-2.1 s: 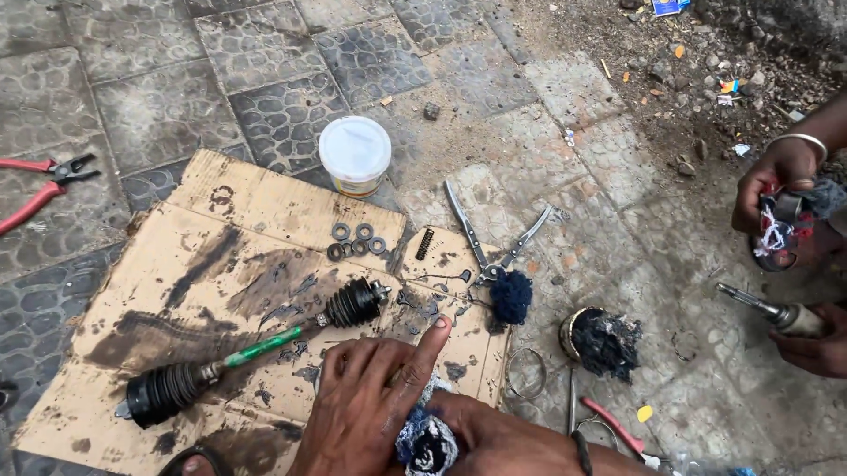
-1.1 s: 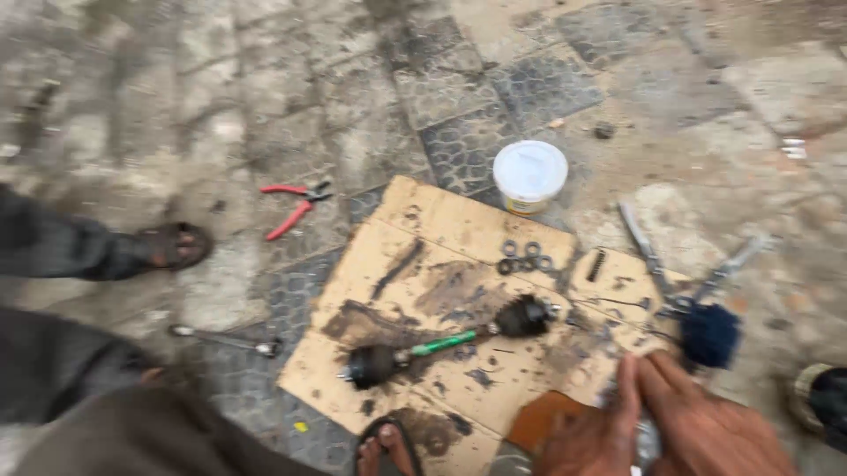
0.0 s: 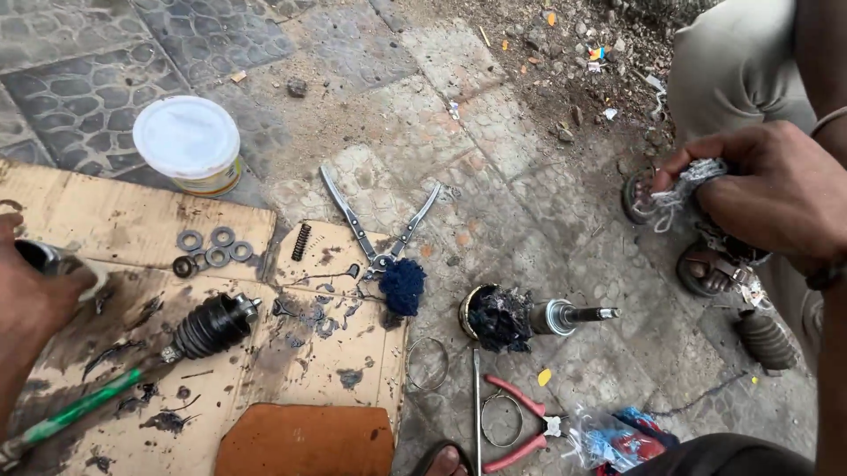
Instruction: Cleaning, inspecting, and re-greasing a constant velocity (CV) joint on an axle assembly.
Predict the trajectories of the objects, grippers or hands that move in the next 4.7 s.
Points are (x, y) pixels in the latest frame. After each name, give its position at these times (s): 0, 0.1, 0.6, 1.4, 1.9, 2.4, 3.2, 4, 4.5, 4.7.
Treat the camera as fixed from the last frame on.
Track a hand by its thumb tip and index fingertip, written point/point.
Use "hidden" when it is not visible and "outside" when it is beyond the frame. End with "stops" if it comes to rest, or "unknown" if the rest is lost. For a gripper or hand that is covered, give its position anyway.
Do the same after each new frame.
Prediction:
short steel CV joint housing: (50, 264) (102, 267) (34, 288) outside stops
steel CV joint housing with long splined shaft: (556, 317) (556, 317) (552, 297) (285, 407) (232, 414) (244, 438) (125, 384) (190, 405) (207, 404) (217, 406)
greasy white and dark cotton rag: (691, 189) (699, 205) (637, 232) (498, 293) (382, 277) (315, 412) (387, 248) (437, 272) (358, 332) (392, 356)
left hand: (99, 277)/(36, 236) (133, 268)/(81, 226) (249, 128)/(197, 32) outside/(270, 320) outside/(169, 394) outside/(187, 403) outside/(41, 393) (144, 473)/(129, 379) (176, 459)/(144, 376) (159, 397)/(160, 363)
right hand: (703, 200)/(668, 181) (700, 211)/(688, 192) (591, 292)/(594, 288) (445, 288)/(497, 255) (368, 254)/(381, 238) (308, 451)/(338, 411) (380, 275)/(383, 247) (428, 238)/(444, 250) (368, 324)/(378, 337) (388, 330)/(374, 331)

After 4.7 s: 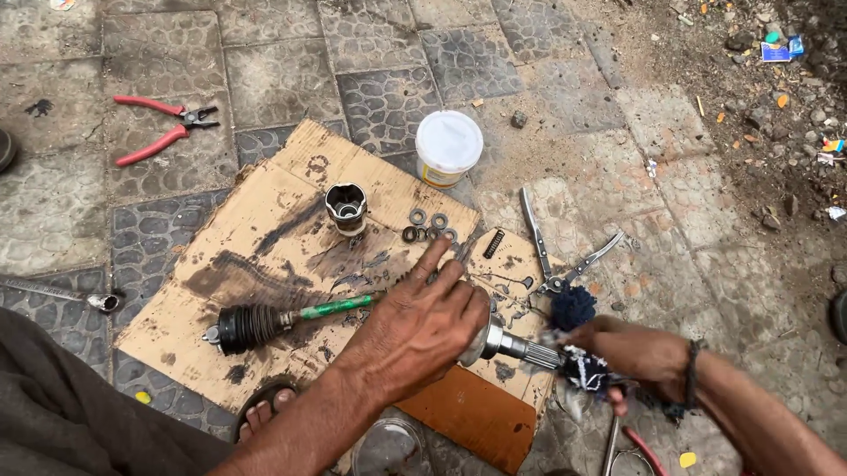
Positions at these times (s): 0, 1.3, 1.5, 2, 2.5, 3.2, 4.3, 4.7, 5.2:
steel CV joint housing with long splined shaft: (486, 338) (520, 262) (474, 276) (507, 308) (514, 393) (526, 395) (497, 317) (500, 326) (511, 323)
greasy white and dark cotton rag: (584, 373) (551, 371) (514, 381) (596, 291) (561, 304) (572, 328) (621, 338) (548, 418) (481, 465)
left hand: (455, 315)/(464, 294) (514, 284)/(513, 303) (523, 298)/(511, 300) (526, 347)/(525, 357) (503, 457)/(464, 402) (503, 442)/(502, 383) (510, 368)/(486, 288) (504, 355)/(497, 283) (472, 332)/(509, 269)
right hand: (589, 348)/(570, 345) (529, 377)/(552, 395) (519, 420)/(532, 397) (615, 323)/(597, 281) (563, 279)/(559, 273) (580, 306)/(593, 319) (648, 301)/(616, 309) (551, 364)/(539, 376) (524, 418)/(509, 324)

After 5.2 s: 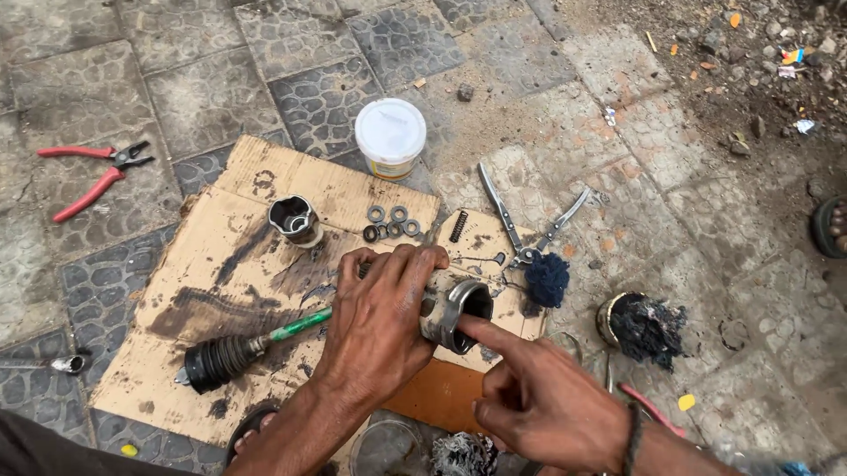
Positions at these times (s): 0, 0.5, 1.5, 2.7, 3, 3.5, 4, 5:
steel CV joint housing with long splined shaft: (454, 312) (511, 318) (565, 300) (556, 311) (547, 304) (556, 318) (546, 274) (559, 281)
left hand: (419, 327)/(440, 258) (463, 335)/(501, 272) (549, 322)/(554, 262) (541, 334)/(555, 269) (529, 325)/(555, 260) (515, 308)/(574, 266) (529, 296)/(544, 242) (556, 301)/(573, 246)
right hand: (483, 405)/(456, 312) (562, 397)/(531, 332) (638, 322)/(641, 306) (664, 280)/(671, 244) (591, 362)/(563, 297) (544, 390)/(528, 318) (651, 348)/(613, 302) (635, 304)/(624, 278)

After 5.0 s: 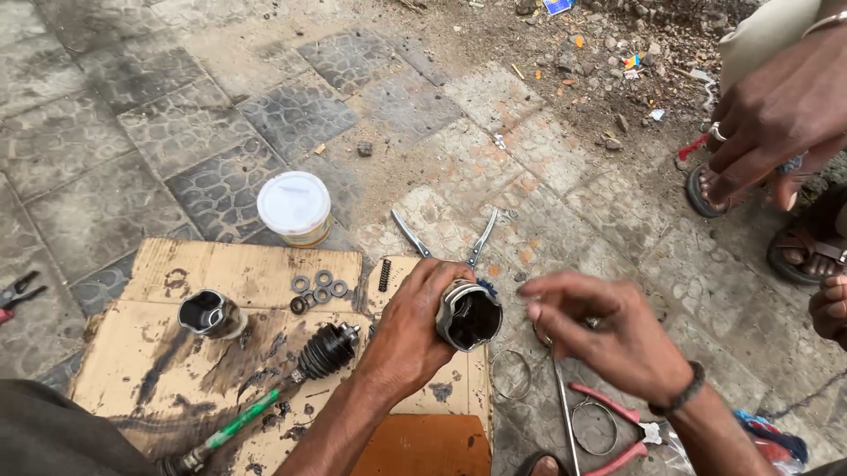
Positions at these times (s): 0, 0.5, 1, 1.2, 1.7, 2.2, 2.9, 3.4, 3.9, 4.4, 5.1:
steel CV joint housing with long splined shaft: (468, 315) (475, 327) (464, 285) (459, 291) (458, 281) (449, 289) (477, 302) (479, 305) (466, 293) (453, 288) (460, 326)
left hand: (471, 335)/(471, 279) (464, 345)/(481, 273) (445, 310)/(455, 252) (452, 307)/(450, 255) (466, 303)/(448, 250) (479, 319)/(450, 262) (457, 317)/(462, 257) (453, 329)/(463, 259) (471, 326)/(447, 258) (475, 320)/(446, 266) (436, 344)/(453, 286)
right hand: (541, 317)/(529, 294) (487, 398)/(468, 333) (512, 388)/(462, 311) (566, 361)/(494, 314) (600, 337)/(615, 332) (555, 296)/(565, 282) (509, 341)/(505, 326) (575, 325)/(524, 289) (578, 326)/(597, 297) (587, 324)/(615, 302) (493, 355)/(464, 312)

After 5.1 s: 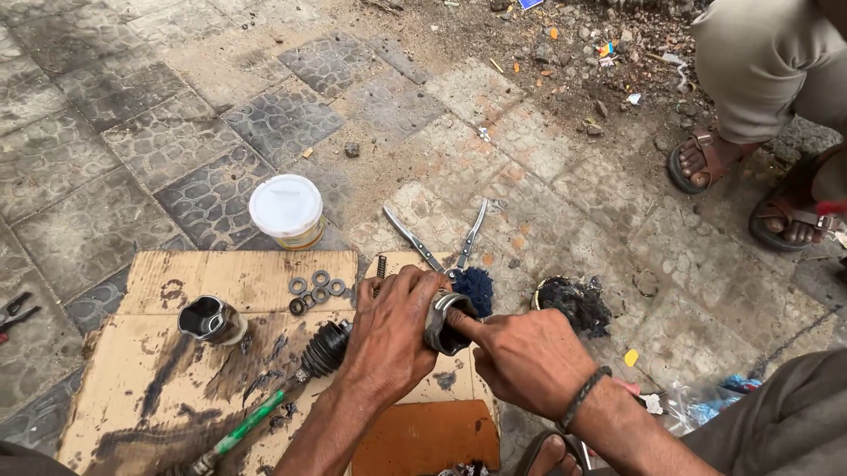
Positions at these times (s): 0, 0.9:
left hand: (425, 342)/(439, 283) (419, 342)/(457, 283)
right hand: (482, 348)/(451, 307) (469, 394)/(447, 343)

